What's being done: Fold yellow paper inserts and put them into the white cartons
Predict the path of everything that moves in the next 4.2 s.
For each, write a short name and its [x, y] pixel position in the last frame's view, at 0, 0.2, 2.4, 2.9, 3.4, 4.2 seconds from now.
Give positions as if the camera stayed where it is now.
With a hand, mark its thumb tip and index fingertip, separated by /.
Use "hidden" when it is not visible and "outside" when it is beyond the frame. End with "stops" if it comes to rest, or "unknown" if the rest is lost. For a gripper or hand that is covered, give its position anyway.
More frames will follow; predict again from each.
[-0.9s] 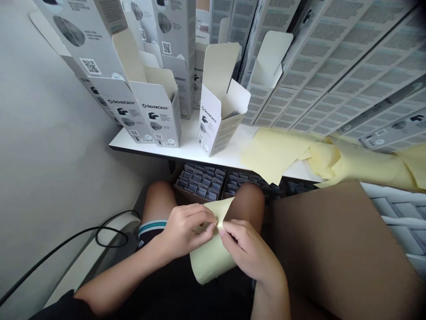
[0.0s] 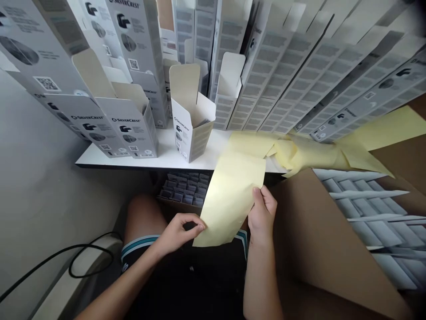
yellow backing sheet: [230, 197] [225, 209] outside [408, 148] [374, 146] [374, 146]
right hand: [255, 189]/[249, 184] [252, 186]/[246, 182] outside unknown

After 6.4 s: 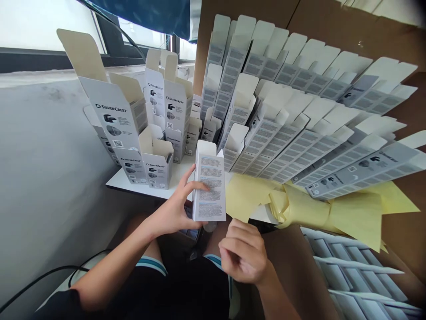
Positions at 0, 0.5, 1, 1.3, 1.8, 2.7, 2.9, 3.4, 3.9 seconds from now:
open white SilverCrest carton: [210, 185] [209, 191] [223, 197] [242, 166] [254, 117] [244, 115] [245, 112] [245, 115] [249, 120]
left hand: [204, 221]/[208, 192] [202, 228]/[208, 199] [206, 228]/[218, 204] [226, 196]/[223, 160] [230, 161]/[220, 136] [226, 172]/[220, 152] [225, 171]/[220, 151] [222, 170]/[220, 149] [226, 169]/[219, 149]
right hand: [222, 242]/[218, 250] [210, 224]/[208, 219] [223, 213]/[228, 188] [236, 188]/[245, 168] [251, 129]/[262, 107] [240, 133]/[251, 112] [243, 131]/[263, 98] [247, 129]/[249, 115] [244, 218]/[244, 192]

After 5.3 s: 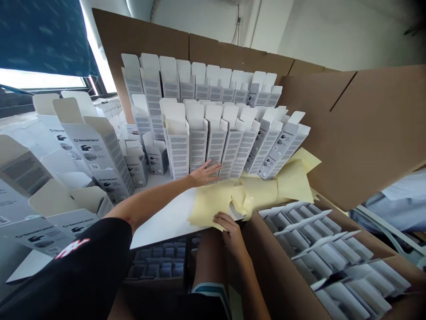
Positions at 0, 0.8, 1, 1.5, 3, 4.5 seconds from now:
yellow sticker sheet: [210, 206] [217, 206] [220, 208] [231, 204] [227, 216] [180, 225]
long yellow sticker sheet: hidden hidden hidden [256, 185] [244, 194] [232, 192]
left hand: [209, 178]/[223, 178] [209, 178]/[217, 183] [211, 180]/[221, 185] [214, 193]/[224, 190] [181, 219]/[191, 210] [95, 225]/[89, 208]
right hand: [224, 229]/[212, 220] [237, 235]/[222, 223] [250, 224]/[241, 220] [268, 205]/[269, 206] [266, 184]/[264, 181] [185, 199]/[189, 194]

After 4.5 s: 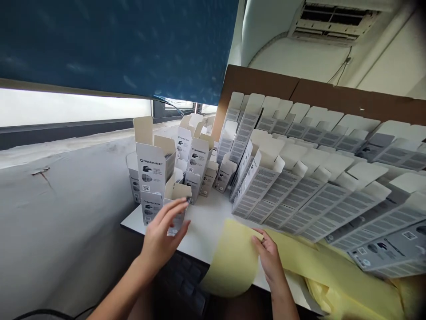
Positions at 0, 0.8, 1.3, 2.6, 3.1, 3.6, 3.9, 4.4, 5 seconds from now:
yellow sticker sheet: [233, 260] [250, 288] outside outside outside outside outside [229, 311] [245, 254]
open white SilverCrest carton: [178, 203] [212, 212] [208, 211] stops
left hand: [185, 219]/[189, 204] [207, 213]/[218, 205] [216, 271]/[217, 273] [218, 318]/outside [227, 314]/outside [223, 312]/outside [220, 311]/outside [204, 282]/[203, 297] [202, 273]/[204, 285]
right hand: [251, 235]/[251, 229] [264, 268]/[261, 260] [248, 298]/[243, 287] outside [231, 319]/outside [224, 315]/outside [217, 318]/outside [234, 302]/outside [283, 242]/[279, 234]

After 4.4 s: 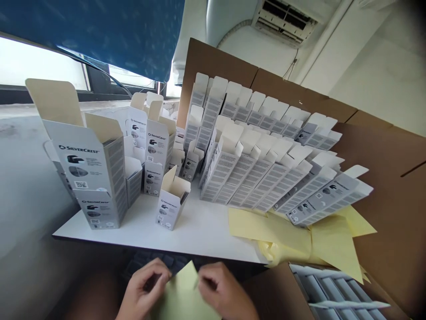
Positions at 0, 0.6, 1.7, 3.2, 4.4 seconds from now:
yellow sticker sheet: [185, 295] [212, 233] [218, 241] stops
open white SilverCrest carton: [172, 202] [172, 202] [172, 202] [177, 227] [175, 227]
left hand: [168, 272]/[167, 285] [166, 264]/[168, 274] [185, 261]/[187, 259] [173, 282]/[175, 233] [173, 279]/[174, 231]
right hand: [198, 280]/[205, 293] [243, 216]/[240, 210] [195, 258]/[194, 268] [208, 262]/[202, 266] [190, 297]/[186, 287]

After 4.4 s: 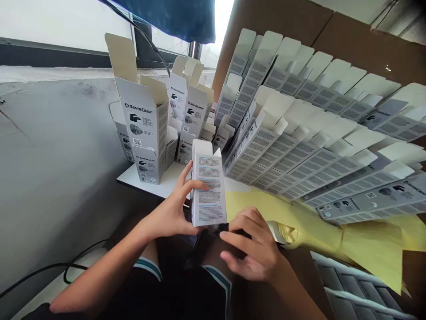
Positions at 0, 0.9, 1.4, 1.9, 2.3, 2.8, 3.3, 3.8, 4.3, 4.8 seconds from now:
open white SilverCrest carton: [208, 188] [221, 193] [238, 196] [237, 194] [242, 194] [218, 155] [218, 150] [219, 144] [222, 137] [225, 132]
open white carton with leaflet: [223, 135] [223, 135] [228, 134] [228, 141] [217, 161] [190, 167] stops
left hand: [205, 226]/[209, 191] [210, 230]/[212, 187] [229, 147]/[229, 134] [228, 144]/[224, 142] [208, 160]/[205, 160] [184, 172]/[182, 173] [183, 175]/[183, 174] stops
right hand: [223, 240]/[219, 233] [217, 212]/[221, 188] [230, 209]/[240, 196] [229, 209]/[239, 193] [230, 208]/[237, 198] [210, 169]/[220, 159] unknown

